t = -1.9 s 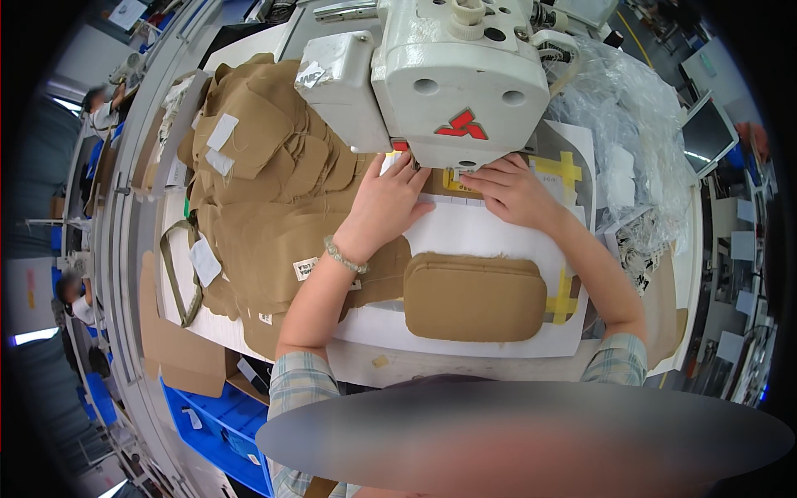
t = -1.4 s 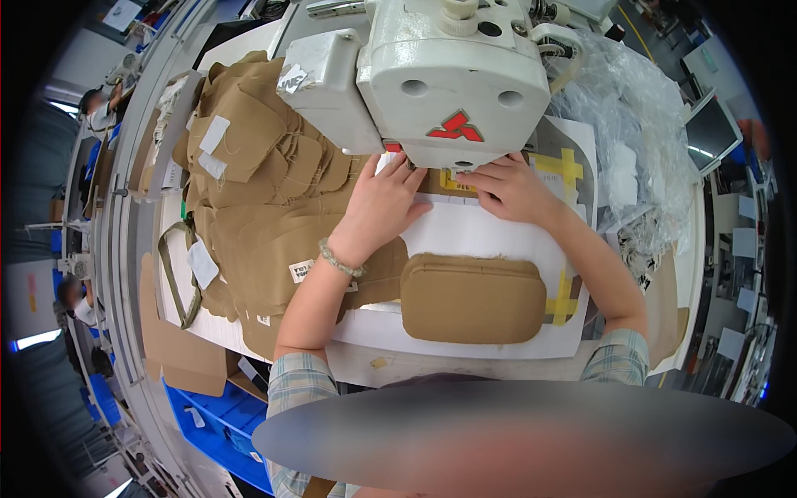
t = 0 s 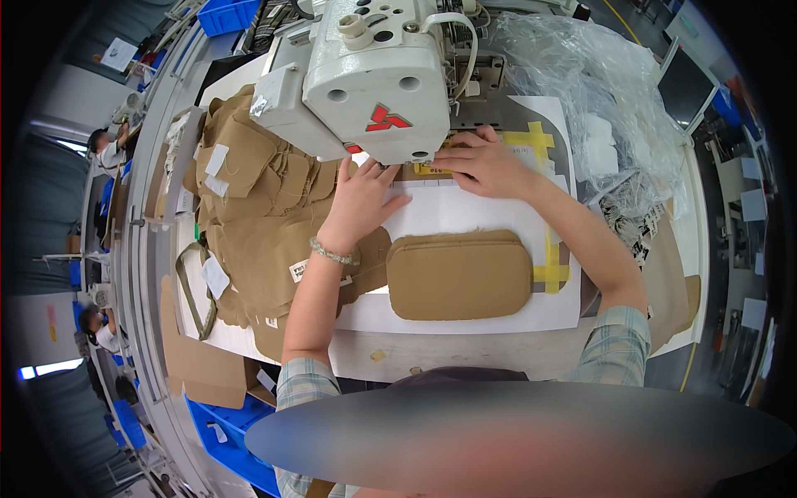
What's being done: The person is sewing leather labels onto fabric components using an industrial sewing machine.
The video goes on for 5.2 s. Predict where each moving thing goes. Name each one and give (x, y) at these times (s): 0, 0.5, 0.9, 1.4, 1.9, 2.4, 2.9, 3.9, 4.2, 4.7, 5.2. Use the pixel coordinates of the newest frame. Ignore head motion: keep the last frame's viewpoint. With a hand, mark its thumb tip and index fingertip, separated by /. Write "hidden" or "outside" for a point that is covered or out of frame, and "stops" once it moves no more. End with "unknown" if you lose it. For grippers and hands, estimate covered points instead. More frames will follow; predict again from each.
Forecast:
tan fabric panel with sewn label: (426, 166) (428, 162) (428, 168) (431, 169) (433, 169) (432, 169) (432, 171) (417, 161) (435, 166) (436, 164) (433, 217)
left hand: (404, 198)/(394, 164) (410, 209)/(407, 171) (417, 209)/(419, 173) (421, 207)/(423, 171) (421, 207)/(424, 172) (418, 205)/(420, 174) (415, 205)/(420, 174) (396, 208)/(400, 171) (385, 228)/(386, 190) (405, 180)/(395, 178) (397, 240)/(385, 232)
right hand: (457, 174)/(438, 165) (464, 189)/(446, 178) (454, 194)/(440, 186) (453, 195)/(445, 185) (453, 196)/(444, 182) (454, 196)/(445, 186) (452, 198)/(446, 190) (455, 179)/(457, 179) (484, 192)/(484, 191) (487, 170)/(489, 169) (533, 229)/(536, 212)

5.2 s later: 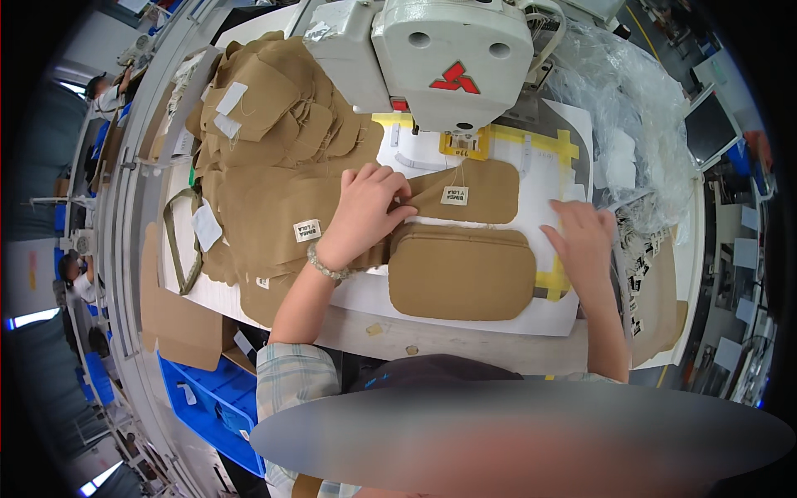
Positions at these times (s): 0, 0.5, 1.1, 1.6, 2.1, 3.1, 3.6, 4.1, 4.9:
tan fabric panel with sewn label: (456, 194) (458, 198) (460, 200) (447, 193) (359, 181) (307, 189) stops
black thread snips: hidden (601, 283) (616, 336) (547, 205) (455, 162) (604, 237) (597, 249) (597, 266) (597, 266)
thin white backing patch: hidden hidden hidden hidden hidden hidden (574, 201) (575, 195) (471, 172)
left hand: (412, 211)/(401, 201) (412, 201)/(402, 174) (412, 203)/(400, 197) (396, 210)/(411, 188) (310, 214)/(321, 203) (304, 182)/(292, 149) (402, 201)/(409, 168) (435, 209)/(450, 184) (448, 183)/(452, 181)
right hand: (550, 225)/(556, 209) (601, 294)/(612, 285) (619, 337)/(619, 333) (546, 215)/(534, 190) (458, 173)/(450, 148) (597, 238)/(606, 216) (589, 241)/(600, 222) (580, 206)/(586, 209) (493, 189)/(488, 178)

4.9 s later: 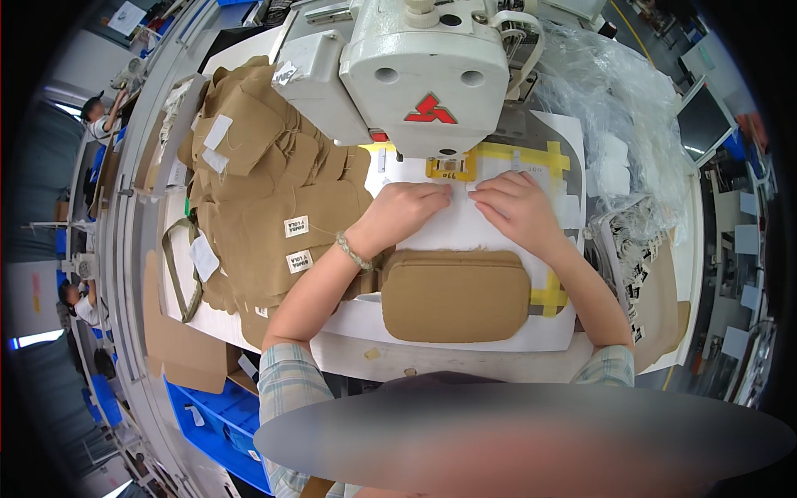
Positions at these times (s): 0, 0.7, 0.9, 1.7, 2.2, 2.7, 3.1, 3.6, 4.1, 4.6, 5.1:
thin white backing patch: (460, 193) (451, 180) (452, 178) (454, 177) (454, 174) (453, 173) (453, 170) stops
left hand: (437, 206)/(440, 203) (443, 231)/(452, 187) (445, 235)/(453, 185) unknown
right hand: (482, 208)/(477, 197) (474, 219)/(462, 192) (475, 216)/(463, 190) (485, 199)/(482, 184) (481, 207)/(475, 186) (477, 214)/(468, 184) (480, 209)/(466, 183) (486, 204)/(477, 189) (521, 293)/(522, 271) (507, 313)/(522, 300) (520, 304)/(529, 304)

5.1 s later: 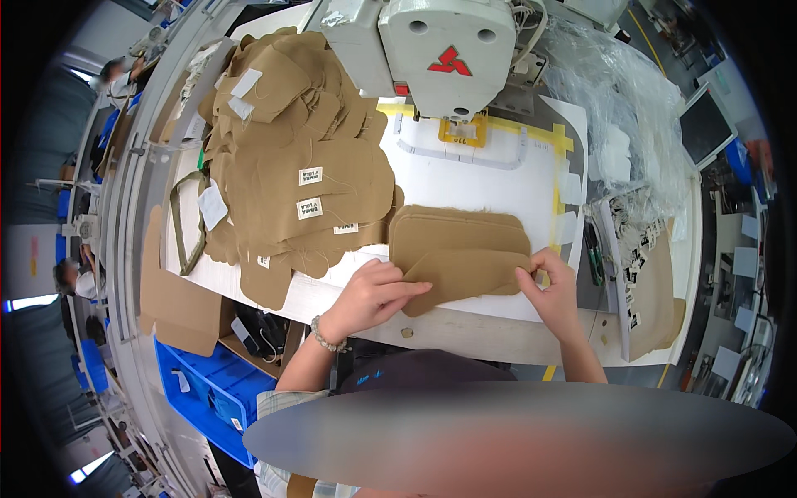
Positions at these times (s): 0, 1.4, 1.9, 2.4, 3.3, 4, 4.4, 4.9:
plain tan fabric panel: (464, 274) (468, 220) (465, 185) (460, 142) (460, 152) (461, 145) stops
left hand: (407, 298)/(428, 282) (428, 193)/(435, 176) (407, 183)/(418, 172) (401, 131)/(407, 125) (404, 138)/(403, 125) (409, 142)/(412, 129) (403, 136)/(408, 129) (402, 138)/(406, 129)
right hand: (521, 271)/(530, 271) (516, 272)/(492, 260) (516, 203)/(504, 188) (512, 147)/(501, 129) (514, 155)/(505, 142) (512, 156)/(506, 143) (518, 151)/(509, 140) (519, 153)/(508, 143)

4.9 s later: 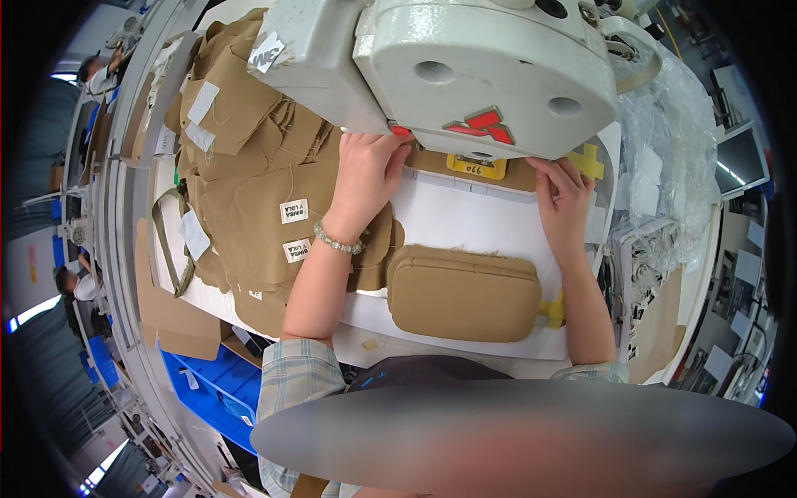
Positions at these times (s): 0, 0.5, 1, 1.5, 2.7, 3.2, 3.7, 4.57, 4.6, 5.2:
left hand: (401, 150)/(406, 140) (399, 154)/(406, 143) (401, 155)/(407, 141) (406, 152)/(402, 147) (405, 151)/(387, 136) (405, 157)/(387, 132) (404, 155)/(383, 135) (431, 174)/(427, 145) (430, 175)/(427, 145) (427, 173)/(422, 148)
right hand: (539, 173)/(528, 162) (533, 173)/(523, 162) (535, 174)/(526, 164) (535, 175)/(526, 165) (541, 171)/(538, 156) (552, 172)/(548, 160) (548, 179)/(538, 166) (547, 185)/(539, 162) (547, 185)/(539, 162) (542, 187)/(535, 171)

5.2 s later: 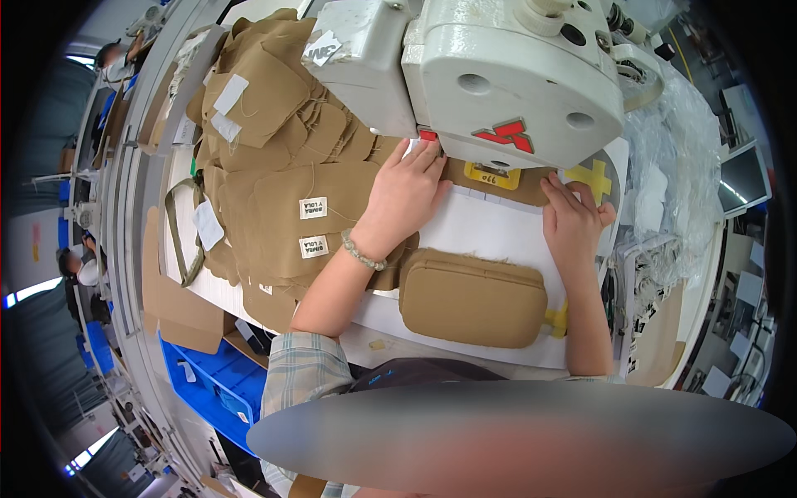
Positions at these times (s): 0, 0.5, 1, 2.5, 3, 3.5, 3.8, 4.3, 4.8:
small white printed leather label: hidden hidden hidden (632, 366) (643, 330) (495, 291) (494, 226) (488, 166) (487, 163)
left hand: (443, 181)/(440, 157) (439, 182)/(438, 158) (422, 176)/(436, 156) (397, 226)/(398, 207) (424, 248)/(431, 224) (475, 284)/(488, 279) (480, 233)/(484, 233) (470, 196)/(481, 177) (467, 191)/(481, 166)
right hand: (553, 201)/(547, 184) (548, 195)/(548, 188) (547, 194)/(547, 187) (633, 369)/(646, 360) (641, 330)/(646, 328) (493, 286)/(493, 281) (496, 244)/(499, 235) (504, 178)/(499, 172) (500, 174)/(495, 170)

